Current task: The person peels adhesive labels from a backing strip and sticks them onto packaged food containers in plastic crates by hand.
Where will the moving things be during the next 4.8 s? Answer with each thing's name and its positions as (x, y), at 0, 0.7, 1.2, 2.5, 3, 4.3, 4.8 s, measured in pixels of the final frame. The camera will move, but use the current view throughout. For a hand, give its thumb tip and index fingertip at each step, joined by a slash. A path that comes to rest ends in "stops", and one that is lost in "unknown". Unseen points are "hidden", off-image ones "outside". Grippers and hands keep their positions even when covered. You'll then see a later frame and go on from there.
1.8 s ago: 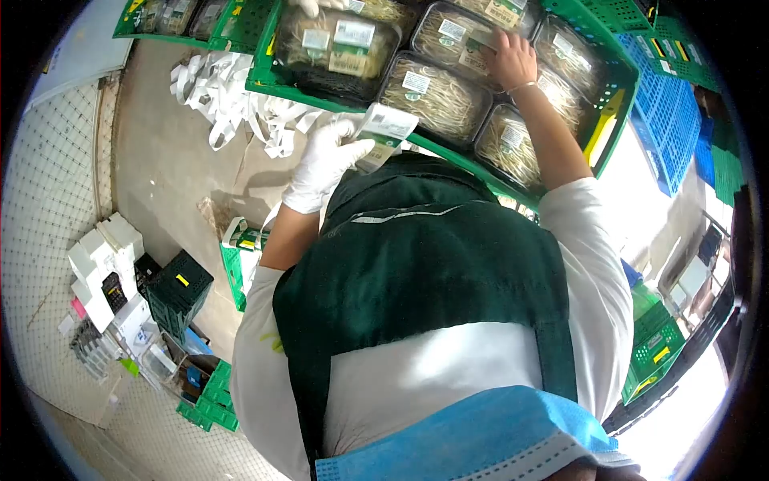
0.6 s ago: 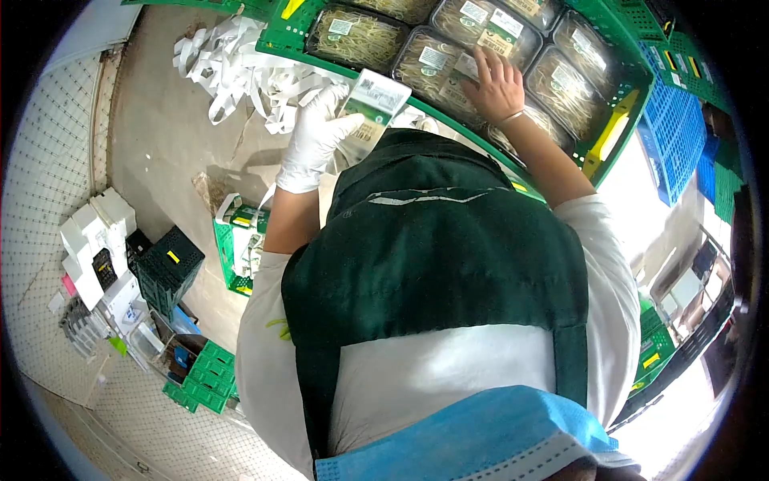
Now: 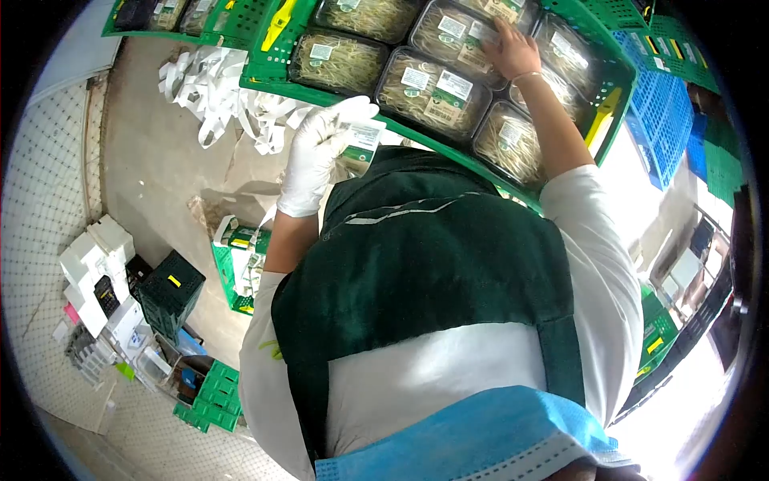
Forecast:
backing strip of green and white labels: (361, 142) (465, 128) (431, 146) (466, 166) (425, 135) (249, 150) (268, 123)
green and white product label: hidden (588, 72) (580, 67) (598, 102) hidden hidden hidden
green and white product label: hidden hidden hidden (483, 153) (537, 159) hidden hidden
left hand: (352, 134)/(358, 108) (454, 130)/(451, 120) (437, 127)/(441, 114) (475, 153)/(490, 135) (409, 136)/(410, 133) (241, 156)/(245, 144) (253, 134)/(256, 116)
right hand: (483, 39)/(496, 14) (598, 71)/(599, 54) (570, 67)/(582, 48) (495, 158)/(507, 132) (545, 156)/(548, 145) (360, 43)/(364, 22) (344, 58)/(358, 37)

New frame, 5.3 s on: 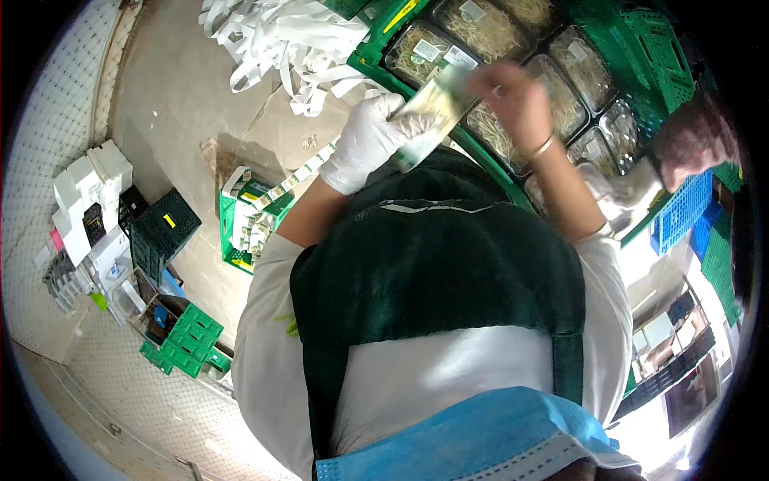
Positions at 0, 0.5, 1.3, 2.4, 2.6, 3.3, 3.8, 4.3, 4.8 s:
backing strip of green and white labels: (421, 130) (413, 104) (426, 92) (480, 125) (474, 132) (499, 154) (491, 157) (506, 186) (491, 200)
green and white product label: (442, 96) (493, 37) (493, 37) (493, 37) (493, 37) (493, 37) (493, 37) (493, 37) hidden
green and white product label: hidden hidden hidden hidden hidden (510, 143) (559, 111) (567, 120) (567, 120)
green and white product label: hidden hidden hidden hidden hidden hidden hidden (530, 168) (547, 140)
left hand: (422, 125)/(420, 121) (397, 111)/(405, 95) (416, 97)/(416, 94) (471, 130)/(473, 127) (463, 139)/(468, 130) (510, 139)/(510, 126) (471, 158)/(474, 154) (493, 186)/(497, 174) (485, 197)/(482, 188)
right hand: (474, 82)/(476, 75) (485, 49)/(493, 32) (527, 7)/outside (586, 84)/(609, 73) (574, 50)/(589, 42) (523, 147)/(526, 135) (560, 113)/(579, 101) (540, 182)/(541, 151) (562, 138)/(573, 130)

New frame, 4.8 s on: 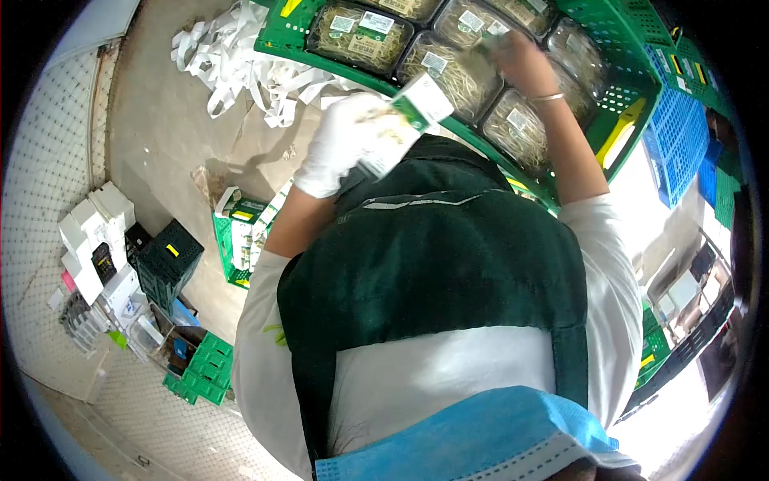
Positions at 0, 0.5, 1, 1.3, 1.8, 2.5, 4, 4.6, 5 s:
backing strip of green and white labels: (402, 124) (378, 126) (452, 135) (459, 117) (468, 142) (460, 116) (370, 104) (178, 121) (127, 126)
green and white product label: (475, 63) (461, 83) (475, 79) (475, 79) (475, 79) (475, 79) (475, 79) hidden hidden
green and white product label: hidden hidden (476, 109) (534, 143) (546, 140) (546, 140) (546, 140) hidden hidden
green and white product label: hidden hidden hidden hidden (475, 130) (563, 101) (565, 103) hidden hidden
green and white product label: hidden hidden hidden hidden hidden hidden hidden (185, 102) (130, 115)
left hand: (392, 122)/(390, 115) (368, 114)/(374, 106) (469, 121)/(458, 119) (443, 119)/(440, 107) (482, 123)/(480, 118) (457, 111)/(468, 88) (354, 115)/(358, 111) (175, 127)/(177, 116) (122, 115)/(123, 110)
right hand: (487, 53)/(499, 43) (467, 101)/(473, 70) (506, 109)/(509, 95) (546, 141)/(546, 130) (482, 144)/(492, 118) (561, 99)/(582, 84) (585, 65)/(603, 49) (184, 106)/(177, 76) (126, 109)/(124, 99)

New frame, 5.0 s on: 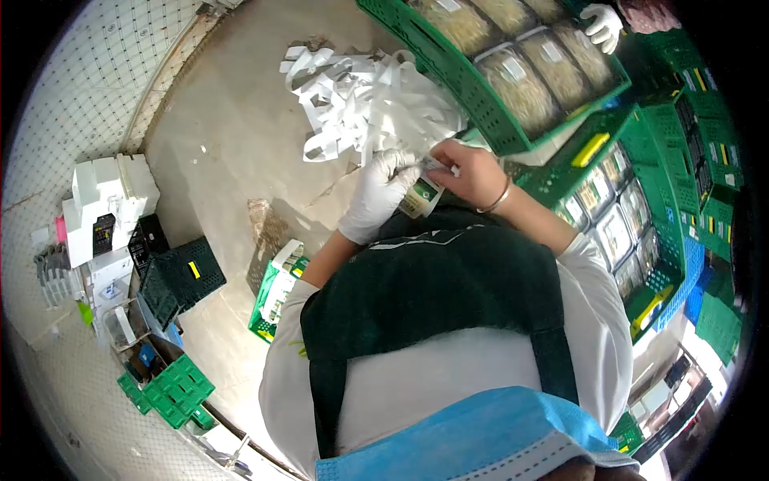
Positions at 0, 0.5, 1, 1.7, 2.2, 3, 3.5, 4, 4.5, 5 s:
backing strip of green and white labels: (419, 196) (360, 25) outside outside outside outside outside outside outside outside
green and white product label: (427, 184) outside outside stops
left hand: (419, 174)/(416, 166) (355, 13)/(359, 14) outside outside outside outside outside outside outside outside
right hand: (433, 174)/(433, 158) outside outside outside outside outside outside outside outside (538, 7)/outside

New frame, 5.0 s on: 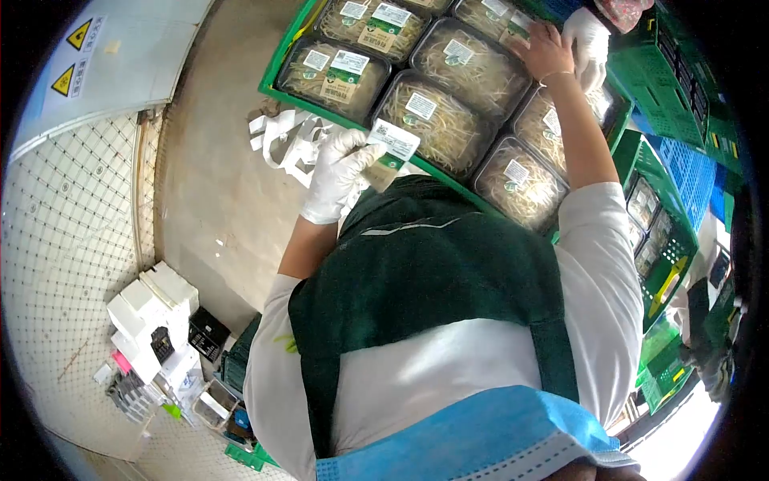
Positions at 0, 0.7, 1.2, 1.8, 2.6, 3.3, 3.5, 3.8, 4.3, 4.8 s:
backing strip of green and white labels: (388, 154) (384, 160) (363, 190) (336, 177) (454, 181) (503, 257) (495, 243) (495, 276) (498, 235) (505, 230)
green and white product label: hidden hidden (381, 172) (445, 131) stops
green and white product label: hidden hidden hidden hidden hidden (521, 228) (575, 155) (565, 150) stops
green and white product label: hidden hidden hidden hidden hidden hidden hidden (519, 322) (522, 274) (532, 265)
left hand: (380, 152)/(383, 138) (375, 163)/(379, 157) (366, 175)/(373, 165) (331, 174)/(338, 164) (441, 194)/(435, 178) (509, 247)/(505, 238) (483, 240)/(480, 238) (489, 295)/(492, 274) (487, 245)/(496, 221) (514, 227)/(511, 217)
right hand: (518, 46)/(531, 21) (488, 71)/(499, 58) (388, 181)/(390, 163) (450, 131)/(467, 106) (544, 207)/(559, 196) (550, 227)/(555, 220) (586, 156)/(599, 146) (565, 165)/(586, 140) (532, 237)/(541, 203) (520, 228)/(526, 216)

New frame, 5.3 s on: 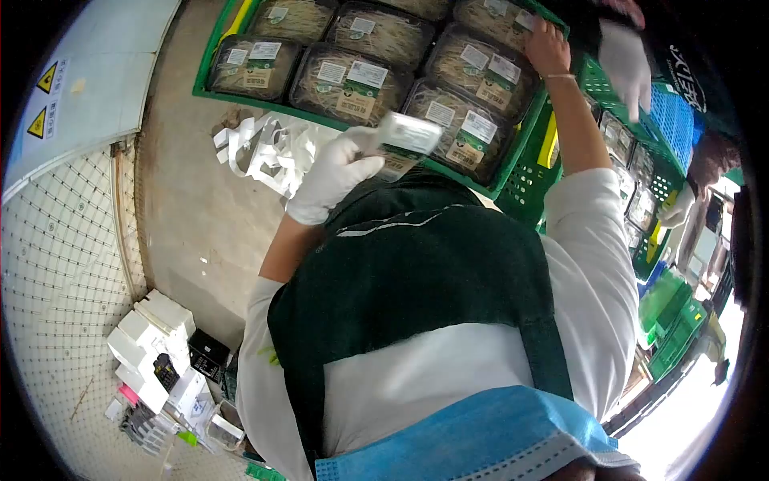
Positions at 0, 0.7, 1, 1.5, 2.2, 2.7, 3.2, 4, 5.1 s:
backing strip of green and white labels: (400, 147) (322, 166) (258, 162) (213, 179) (224, 143) (221, 154) (220, 161) (262, 134) (221, 118)
green and white product label: (519, 30) (466, 32) hidden hidden hidden hidden hidden hidden hidden
green and white product label: hidden (329, 152) (267, 155) (266, 70) stops
green and white product label: hidden hidden hidden hidden (270, 58) (260, 90) (346, 50) hidden hidden
left hand: (381, 163)/(389, 152) (321, 145)/(322, 133) (268, 166)/(246, 113) (205, 182)/(208, 172) (213, 140)/(218, 137) (211, 160)/(221, 146) (212, 151)/(215, 142) (255, 138)/(254, 125) (214, 106)/(218, 112)
right hand: (527, 31)/(540, 12) (338, 153)/(334, 130) (280, 159)/(282, 148) (267, 66)/(276, 46) (269, 51)/(276, 39) (263, 82)/(271, 85) (342, 62)/(349, 48) (276, 120)/(288, 99) (224, 100)/(230, 88)

